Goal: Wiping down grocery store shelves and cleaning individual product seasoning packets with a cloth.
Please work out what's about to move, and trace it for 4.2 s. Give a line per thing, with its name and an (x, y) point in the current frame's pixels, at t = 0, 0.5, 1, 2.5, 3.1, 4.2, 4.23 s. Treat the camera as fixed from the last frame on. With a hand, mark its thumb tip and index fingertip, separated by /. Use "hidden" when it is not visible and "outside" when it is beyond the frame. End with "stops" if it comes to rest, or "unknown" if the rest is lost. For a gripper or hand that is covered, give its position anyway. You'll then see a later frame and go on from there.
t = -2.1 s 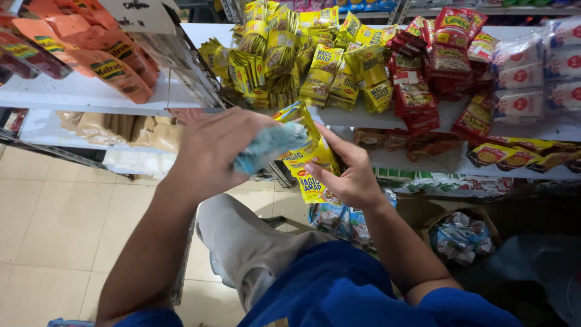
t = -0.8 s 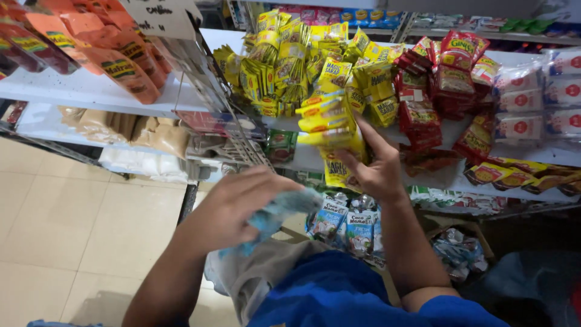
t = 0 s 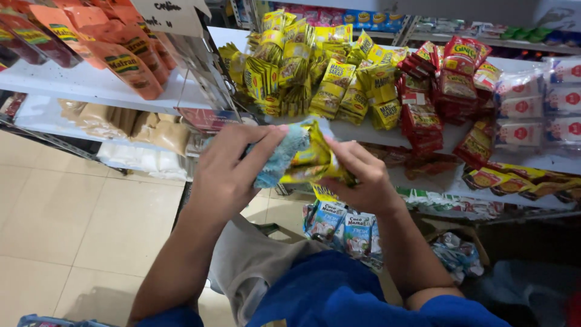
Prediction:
light blue cleaning cloth: (281, 153) (280, 167) (291, 169) (267, 156) (284, 168) (224, 154) (232, 152)
bundle of yellow Magic Sarap packets: (315, 156) (313, 156) (311, 157) (307, 157) (305, 167) (313, 176) (312, 175)
left hand: (272, 165)/(283, 127) (268, 185)/(294, 146) (269, 190)/(298, 152) (257, 159)/(273, 140) (270, 166)/(295, 150) (231, 167)/(239, 132) (231, 164)/(240, 130)
right hand: (320, 181)/(328, 137) (327, 175)/(330, 137) (328, 175)/(326, 140) (319, 169)/(320, 135) (315, 175)/(312, 146) (329, 179)/(327, 170) (329, 180)/(326, 172)

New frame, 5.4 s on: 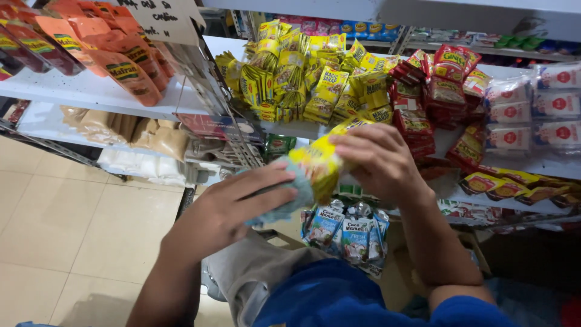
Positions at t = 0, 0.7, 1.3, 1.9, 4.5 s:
light blue cleaning cloth: (286, 193) (296, 170) (282, 183) (302, 191) (244, 190)
bundle of yellow Magic Sarap packets: (329, 157) (326, 123) (337, 112) (336, 122) outside
left hand: (251, 217)/(292, 189) (284, 180)/(306, 161) (272, 178)/(267, 158) (296, 191)/(292, 165) (226, 192)/(232, 188)
right hand: (337, 163)/(339, 148) (317, 141)/(334, 112) (353, 115)/(339, 112) (346, 140)/(323, 127) outside

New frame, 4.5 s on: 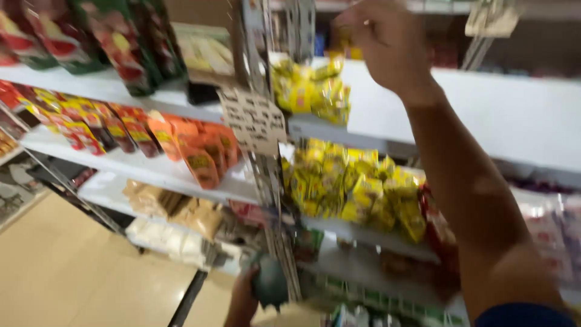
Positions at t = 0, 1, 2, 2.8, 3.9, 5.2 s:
light blue cleaning cloth: (268, 280) (290, 291) (344, 237) (350, 236) (349, 279) (330, 269)
bundle of yellow Magic Sarap packets: (332, 173) (341, 164) (370, 248) (361, 275) (358, 271) (356, 274)
left hand: (250, 279)/(256, 275) (286, 282)/(289, 279) (344, 245)/(340, 222) (340, 242)/(356, 229) (352, 280)/(352, 263) (335, 286)/(334, 260)
right hand: (344, 52)/(342, 41) (346, 161)/(351, 169) (390, 224)/(360, 231) (379, 244)/(348, 258) (374, 260)/(351, 269) (373, 262)/(354, 268)

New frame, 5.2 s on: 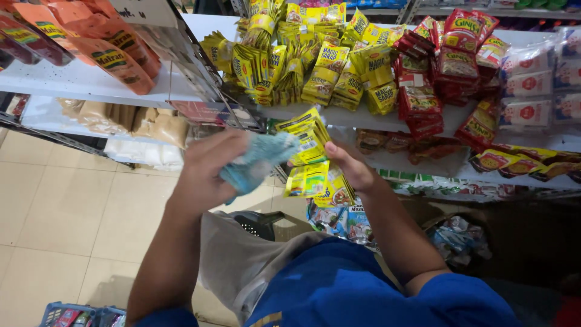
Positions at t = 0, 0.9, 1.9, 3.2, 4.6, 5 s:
light blue cleaning cloth: (259, 159) (262, 128) (268, 165) (298, 158) (292, 172) (274, 180)
bundle of yellow Magic Sarap packets: (314, 158) (308, 156) (301, 163) (317, 163) (306, 185) (302, 186)
left hand: (267, 176)/(262, 149) (256, 131)/(259, 115) (269, 172)/(270, 154) (290, 157)/(300, 139) (285, 166)/(294, 158) (266, 171)/(279, 165)
right hand: (330, 143)/(311, 153) (326, 145)/(306, 154) (313, 152)/(294, 142) (329, 142)/(311, 159) (326, 206)/(297, 149) (316, 208)/(291, 143)

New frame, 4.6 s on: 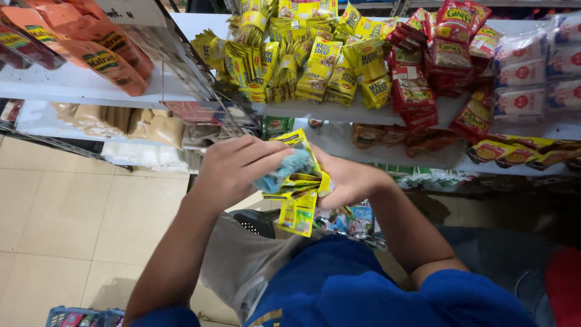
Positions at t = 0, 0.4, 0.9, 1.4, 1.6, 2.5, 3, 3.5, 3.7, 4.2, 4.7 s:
light blue cleaning cloth: (286, 169) (268, 177) (237, 129) (271, 201) (262, 202) (213, 179) (300, 177) (299, 180) (298, 171) (285, 175) (283, 155)
bundle of yellow Magic Sarap packets: (301, 182) (298, 183) (292, 186) (302, 203) (308, 189) (302, 130) (300, 123) (303, 121) (301, 122) (304, 124) (304, 134)
left hand: (279, 163)/(288, 155) (260, 169)/(272, 162) (238, 124)/(231, 113) (267, 204)/(280, 183) (256, 201)/(279, 188) (230, 180)/(222, 169) (288, 214)/(309, 169) (290, 208)/(308, 170) (288, 209)/(305, 164) (277, 180)/(288, 159) (274, 157)/(284, 136)
right hand: (322, 203)/(292, 146) (312, 204)/(285, 139) (311, 203)/(275, 151) (322, 203)/(278, 138) (326, 199)/(281, 135) (305, 148)/(292, 125) (322, 100)/(293, 118) (323, 105)/(294, 118) (326, 109)/(298, 118) (325, 106)/(298, 113) (321, 115)/(295, 121)

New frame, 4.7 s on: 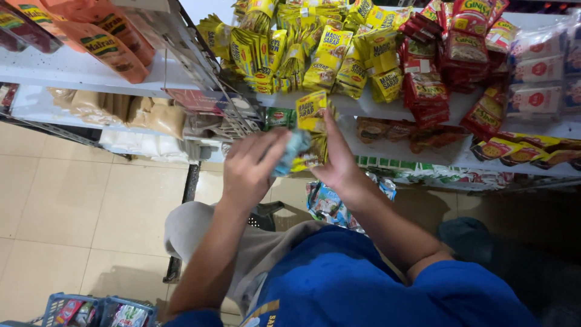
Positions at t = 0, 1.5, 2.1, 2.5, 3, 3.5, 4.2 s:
light blue cleaning cloth: (290, 152) (269, 124) (294, 167) (292, 170) (283, 172) (300, 170) (267, 156)
bundle of yellow Magic Sarap packets: (310, 129) (300, 129) (310, 117) (311, 119) (310, 125) (305, 127) (297, 140)
left hand: (281, 153)/(292, 132) (269, 123)/(272, 115) (285, 159)/(300, 146) (279, 166)/(295, 154) (274, 175)/(283, 156) (285, 163)/(299, 148) (260, 150)/(262, 150)
right hand: (329, 109)/(301, 115) (311, 110)/(285, 116) (329, 98)/(302, 114) (323, 98)/(297, 112) (314, 110)/(299, 112) (321, 118)/(303, 125) (311, 124)/(290, 132)

